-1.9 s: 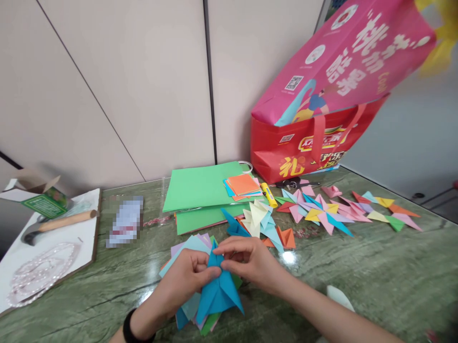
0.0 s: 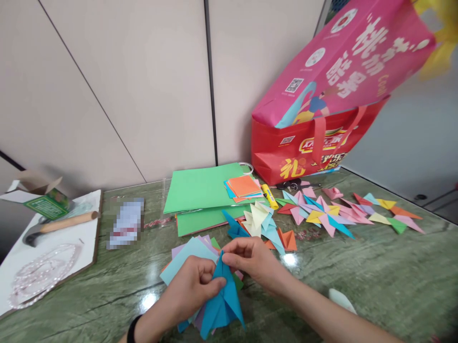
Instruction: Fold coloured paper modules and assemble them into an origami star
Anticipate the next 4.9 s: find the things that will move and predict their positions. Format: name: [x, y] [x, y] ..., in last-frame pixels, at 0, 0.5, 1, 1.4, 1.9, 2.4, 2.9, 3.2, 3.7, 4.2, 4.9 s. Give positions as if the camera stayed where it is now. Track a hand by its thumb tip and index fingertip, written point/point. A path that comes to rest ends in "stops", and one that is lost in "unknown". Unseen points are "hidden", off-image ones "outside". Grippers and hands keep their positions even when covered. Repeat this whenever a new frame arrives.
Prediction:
blue folded paper module: [223, 299] [224, 301] [225, 303] [225, 295] [223, 289] [223, 286] [221, 283] [221, 281] [223, 280] [224, 290] [227, 288]
left hand: [226, 282]/[207, 286] [229, 283]/[207, 288] [231, 280]/[209, 286] [230, 274]/[209, 282] [228, 265]/[213, 281] [226, 261]/[215, 276] [226, 259]/[216, 273] [227, 259]/[218, 271] [225, 260]/[220, 263] [222, 255]/[210, 277] [221, 254]/[213, 272]
right hand: [219, 260]/[223, 258] [220, 256]/[225, 260] [219, 251]/[221, 252] [217, 257]/[226, 262] [219, 256]/[225, 265] [218, 262]/[221, 258] [218, 264]/[219, 253] [217, 261]/[219, 251] [219, 264]/[221, 255] [216, 268]/[226, 270] [225, 261]/[228, 267]

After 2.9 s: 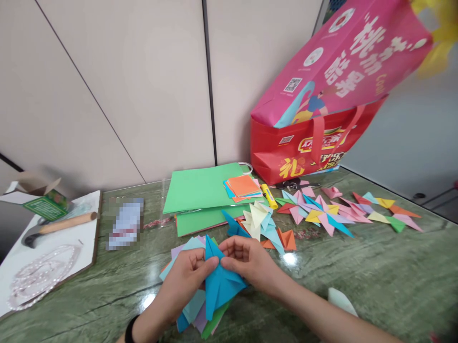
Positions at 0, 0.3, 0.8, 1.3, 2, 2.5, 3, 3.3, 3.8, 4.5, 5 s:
blue folded paper module: [220, 282] [221, 280] [223, 280] [223, 289] [226, 287] [222, 266] [221, 261] [217, 256] [209, 250] [216, 268] [224, 238]
left hand: [226, 258]/[216, 272] [226, 258]/[217, 271] [225, 259]/[219, 262] [221, 255]/[210, 277] [221, 253]/[213, 272] [225, 232]/[214, 246] [225, 235]/[217, 244] [221, 231]/[210, 242] [207, 227]/[197, 240] [223, 240]/[220, 240] [211, 232]/[216, 227]
right hand: [218, 263]/[218, 252] [217, 261]/[219, 251] [218, 263]/[221, 254] [215, 267]/[226, 269] [224, 261]/[228, 266] [226, 247]/[230, 252] [226, 245]/[230, 251] [227, 245]/[231, 251] [233, 252]/[234, 253] [229, 262]/[218, 261] [236, 237]/[228, 234]

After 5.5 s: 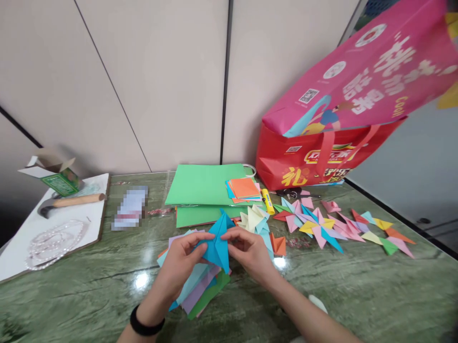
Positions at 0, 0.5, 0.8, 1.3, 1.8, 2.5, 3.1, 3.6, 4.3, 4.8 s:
left hand: [213, 244]/[216, 237] [213, 246]/[217, 240] [212, 245]/[216, 239] [215, 246]/[217, 242] [222, 260]/[218, 235] [223, 247]/[215, 233] [225, 244]/[222, 243] [231, 261]/[229, 241] [233, 254]/[229, 253] [232, 252]/[231, 250]
right hand: [226, 246]/[221, 242] [226, 249]/[219, 249] [226, 250]/[218, 248] [221, 252]/[219, 249] [224, 242]/[227, 240] [223, 244]/[233, 237] [225, 244]/[229, 240] [227, 236]/[235, 247] [223, 244]/[234, 251] [226, 235]/[230, 242]

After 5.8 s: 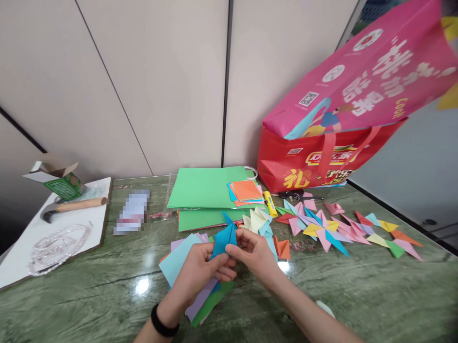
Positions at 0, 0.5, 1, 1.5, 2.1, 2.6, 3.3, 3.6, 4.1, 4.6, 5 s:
blue folded paper module: [224, 241] [223, 238] [226, 246] [218, 243] [216, 246] [221, 249] [226, 240] [226, 240] [222, 249] stops
left hand: [237, 254]/[233, 260] [230, 251]/[230, 257] [228, 247]/[232, 249] [224, 242]/[224, 249] [227, 249]/[226, 235] [228, 247]/[228, 235] [217, 250]/[224, 240] [217, 246]/[224, 242] [220, 241]/[221, 228] [215, 243]/[220, 235] [218, 245]/[223, 235]
right hand: [226, 247]/[228, 242] [231, 235]/[232, 235] [227, 242]/[228, 239] [221, 257]/[225, 239] [222, 255]/[222, 242] [230, 236]/[228, 228] [228, 240]/[229, 239] [230, 237]/[231, 238] [230, 239]/[236, 240] [226, 245]/[229, 243] [224, 247]/[224, 241]

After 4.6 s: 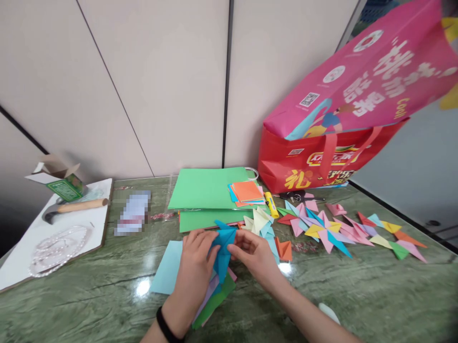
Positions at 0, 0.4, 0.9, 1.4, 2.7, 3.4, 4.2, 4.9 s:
blue folded paper module: [223, 251] [223, 252] [222, 257] [223, 260] [230, 261] [232, 264] [233, 271] [230, 272]
left hand: [217, 244]/[222, 236] [219, 246]/[224, 236] [221, 248]/[226, 246] [223, 248]/[227, 248] [223, 244]/[224, 248] [228, 250]/[226, 253] [231, 249]/[229, 261] [229, 247]/[231, 247]
right hand: [227, 246]/[230, 244] [225, 247]/[225, 241] [226, 251]/[220, 241] [226, 252]/[218, 249] [230, 248]/[222, 246] [232, 243]/[234, 243] [234, 244]/[225, 242] [231, 248]/[219, 240]

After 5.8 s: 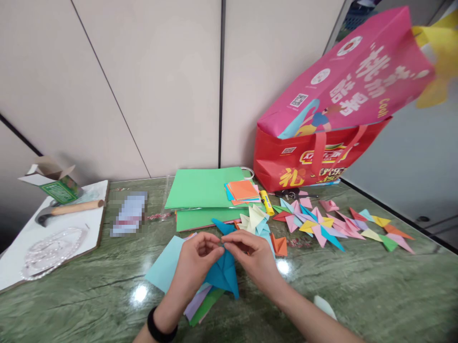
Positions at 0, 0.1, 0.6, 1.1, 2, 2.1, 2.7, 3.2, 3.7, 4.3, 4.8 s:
blue folded paper module: [224, 271] [224, 272] [221, 264] [218, 260] [213, 252] [213, 252] [214, 255] [210, 250] [215, 256] stops
left hand: [226, 249]/[220, 244] [227, 249]/[221, 243] [224, 242]/[217, 257] [224, 246]/[218, 252] [219, 239]/[222, 237] [217, 239]/[220, 233] [220, 240]/[217, 242] [222, 242]/[219, 244] [219, 237]/[220, 244] [226, 244]/[224, 251] [224, 237]/[231, 250]

